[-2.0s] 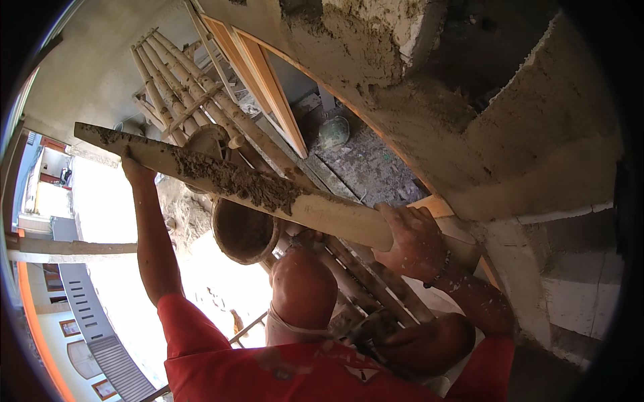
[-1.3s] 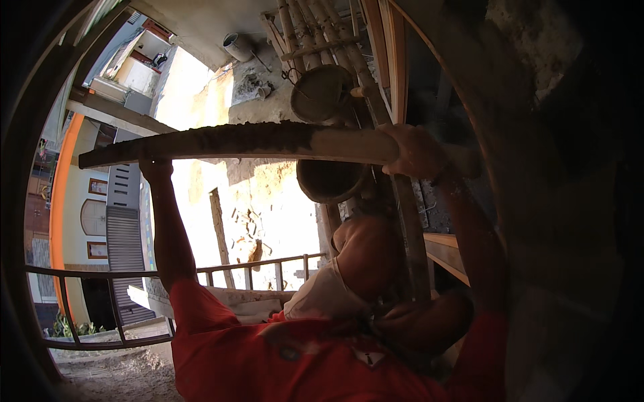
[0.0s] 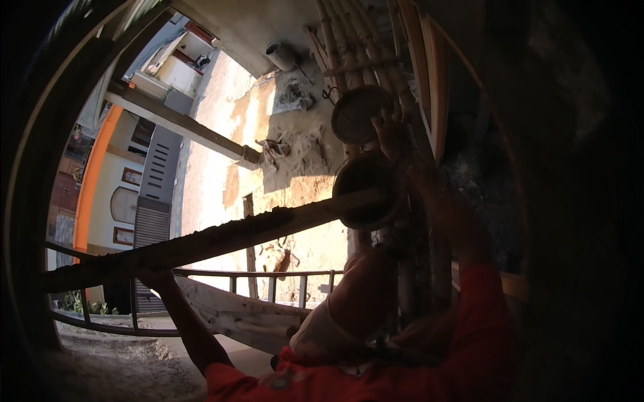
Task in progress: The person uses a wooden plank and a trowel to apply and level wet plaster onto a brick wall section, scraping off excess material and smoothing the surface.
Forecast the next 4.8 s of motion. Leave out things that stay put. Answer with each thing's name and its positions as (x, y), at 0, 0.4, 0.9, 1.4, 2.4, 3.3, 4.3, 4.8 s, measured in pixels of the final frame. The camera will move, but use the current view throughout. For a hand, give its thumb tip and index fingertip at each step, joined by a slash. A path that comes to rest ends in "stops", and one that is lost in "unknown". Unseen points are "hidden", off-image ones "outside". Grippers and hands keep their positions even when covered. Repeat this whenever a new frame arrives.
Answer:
long wooden plank: (216, 240) (216, 228) (162, 222) (99, 206) (73, 72) (215, 106) (174, 181) (196, 273)
wooden-handled trowel: (391, 114) (389, 111) (383, 114) (63, 138) hidden (393, 198) (404, 161) (470, 155)
left hand: (158, 252)/(140, 252) (148, 236)/(135, 235) (127, 226)/(128, 214) (107, 217)/(113, 194) (107, 90)/(106, 98) (159, 77)/(117, 64) (98, 172)/(85, 159) unknown
right hand: (378, 133)/(375, 122) (392, 102)/(399, 99) (409, 142)/(406, 142) (98, 193)/(111, 130) unknown

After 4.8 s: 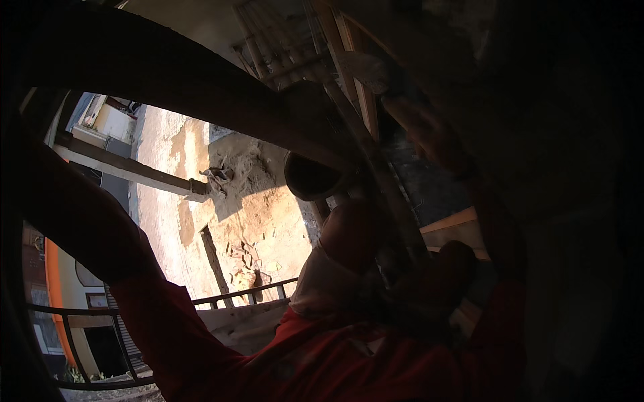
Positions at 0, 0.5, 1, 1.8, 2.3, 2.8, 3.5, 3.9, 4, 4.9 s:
long wooden plank: (197, 159) (434, 198) hidden hidden outside hidden outside hidden hidden hidden
wooden-handled trowel: (380, 88) (489, 101) hidden hidden hidden hidden outside hidden hidden hidden
right hand: (409, 121)/(399, 105) (511, 198)/(513, 172) (558, 357)/(571, 353) unknown

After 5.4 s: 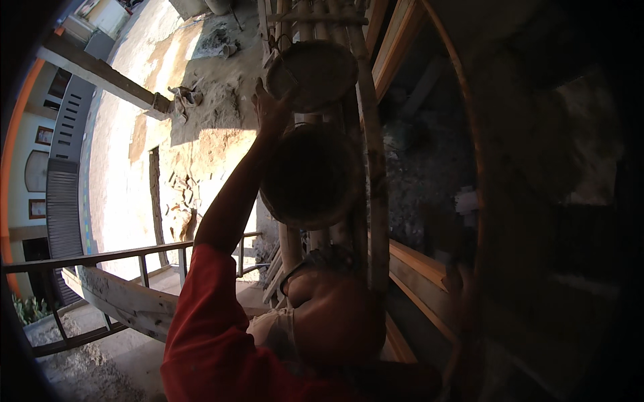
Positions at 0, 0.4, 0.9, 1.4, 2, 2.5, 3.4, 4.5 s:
wooden-handled trowel: hidden (389, 91) (345, 79) (331, 82) (318, 81) (314, 70) (334, 168) (331, 74)
left hand: (296, 90)/(257, 81) (291, 96)/(286, 98) (296, 99)/(290, 93) (304, 95)/(294, 88) (294, 102)/(295, 105) (289, 96)/(293, 103) (266, 174)/(275, 164) (287, 109)/(278, 99)
right hand: (443, 279)/(459, 259) (409, 121)/(413, 102) (349, 80)/(357, 78) (337, 88)/(345, 100) (327, 88)/(334, 102) (325, 79)/(332, 93) (372, 188)/(363, 172) (341, 58)/(343, 57)

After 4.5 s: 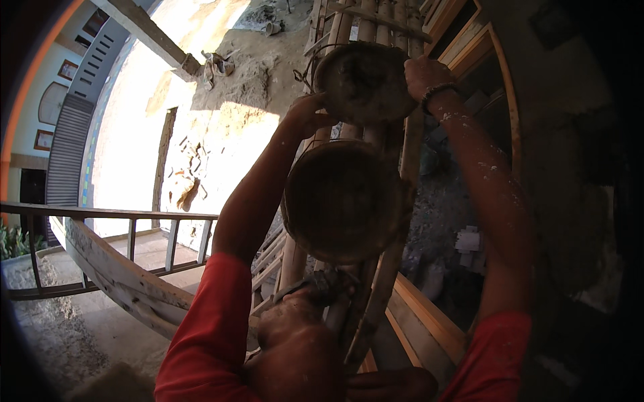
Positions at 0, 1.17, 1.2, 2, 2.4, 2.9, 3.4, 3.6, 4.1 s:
wooden-handled trowel: (394, 88) (381, 103) (380, 104) (368, 90) (385, 91) (362, 204) (354, 203) (356, 197) (376, 228)
black mortar bucket: (344, 201) (344, 201) (344, 201) (344, 201) (344, 201) (343, 195) (334, 189) (336, 191) (358, 203)
left hand: (334, 112)/(325, 96) (351, 106)/(338, 102) (351, 106)/(337, 102) (337, 109)/(331, 108) (283, 126)/(274, 125) (308, 220)/(300, 197) (285, 188)/(296, 183) (292, 198)/(300, 188) (318, 221)/(325, 200)
right hand: (412, 75)/(414, 74) (390, 110)/(393, 124) (388, 110)/(391, 124) (381, 106)/(381, 117) (416, 128)/(412, 121) (397, 234)/(390, 209) (376, 225)/(377, 225) (371, 220)/(372, 220) (410, 263)/(410, 255)

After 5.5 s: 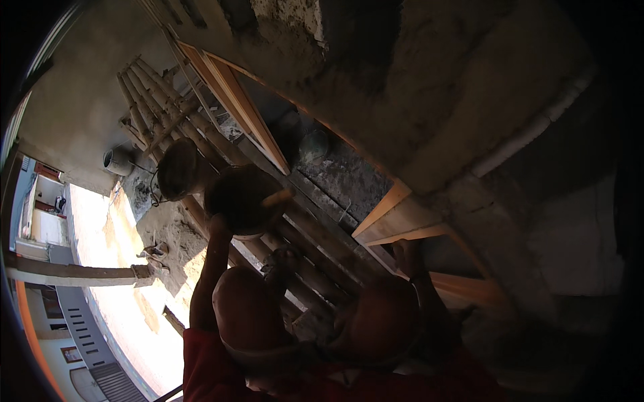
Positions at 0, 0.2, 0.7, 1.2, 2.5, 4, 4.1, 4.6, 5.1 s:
white plastic pail: hidden hidden hidden hidden (430, 391) (298, 165) (284, 160) (252, 153) (249, 151)
right hand: (395, 247)/(395, 248) (392, 243)/(388, 239) (375, 277)/(372, 272) (384, 280)/(383, 275) outside/(415, 399) (326, 161)/(334, 141) (309, 150)/(311, 130) (274, 139)/(271, 121) (270, 130)/(261, 106)

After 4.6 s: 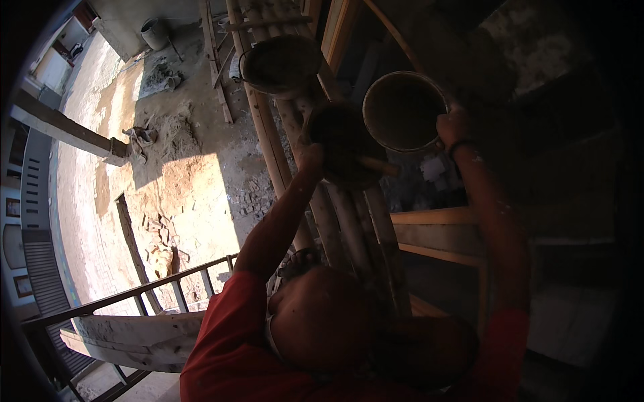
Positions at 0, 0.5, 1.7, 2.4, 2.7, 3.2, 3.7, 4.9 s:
wooden-handled trowel: (360, 161) (360, 161) (360, 161) (360, 161) (360, 161) (360, 161) (360, 161) (372, 209)
black mortar bucket: (345, 147) (345, 146) (330, 148) (306, 139) (301, 133) (317, 137) (324, 150) (357, 186)
white plastic pail: (406, 112) (395, 106) (439, 134) (438, 311) (403, 355) (368, 398) (378, 398) hidden
left hand: (319, 146)/(314, 128) (318, 147)/(315, 130) (295, 156)/(298, 144) (274, 160)/(276, 153) (272, 143)/(276, 139) (286, 146)/(289, 147) (293, 162)/(298, 162) (331, 199)/(330, 178)
right hand: (444, 122)/(441, 103) (435, 109)/(435, 84) (469, 153)/(467, 147) (425, 343)/(429, 337) (384, 381)/(392, 377) outside (359, 392)/(358, 391) (383, 223)/(378, 215)

